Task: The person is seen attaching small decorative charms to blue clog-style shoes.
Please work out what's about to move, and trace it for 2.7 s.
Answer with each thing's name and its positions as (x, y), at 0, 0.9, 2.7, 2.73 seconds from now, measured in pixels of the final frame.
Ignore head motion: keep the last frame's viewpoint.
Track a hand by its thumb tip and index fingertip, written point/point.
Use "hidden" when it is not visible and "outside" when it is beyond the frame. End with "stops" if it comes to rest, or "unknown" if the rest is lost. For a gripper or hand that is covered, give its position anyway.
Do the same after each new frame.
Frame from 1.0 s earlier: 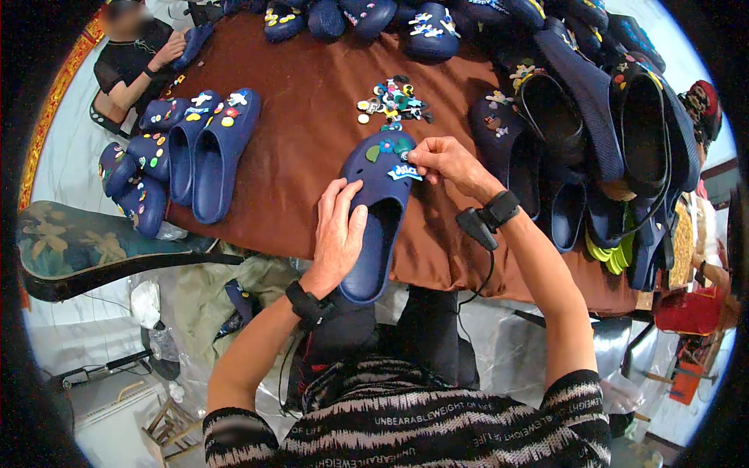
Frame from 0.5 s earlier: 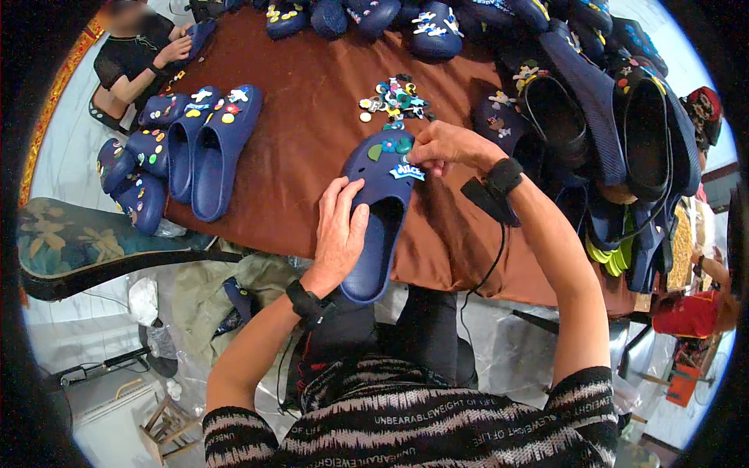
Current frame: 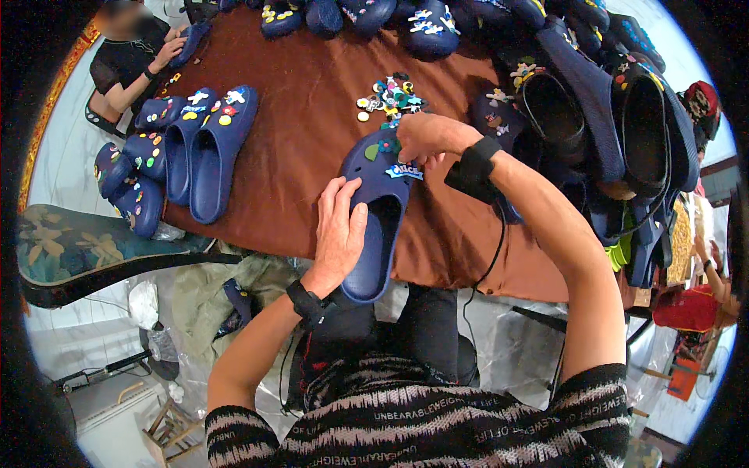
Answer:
right hand: (406, 159)/(419, 158) (424, 118)/(430, 109) (405, 185)/(421, 185) (405, 186)/(422, 184)

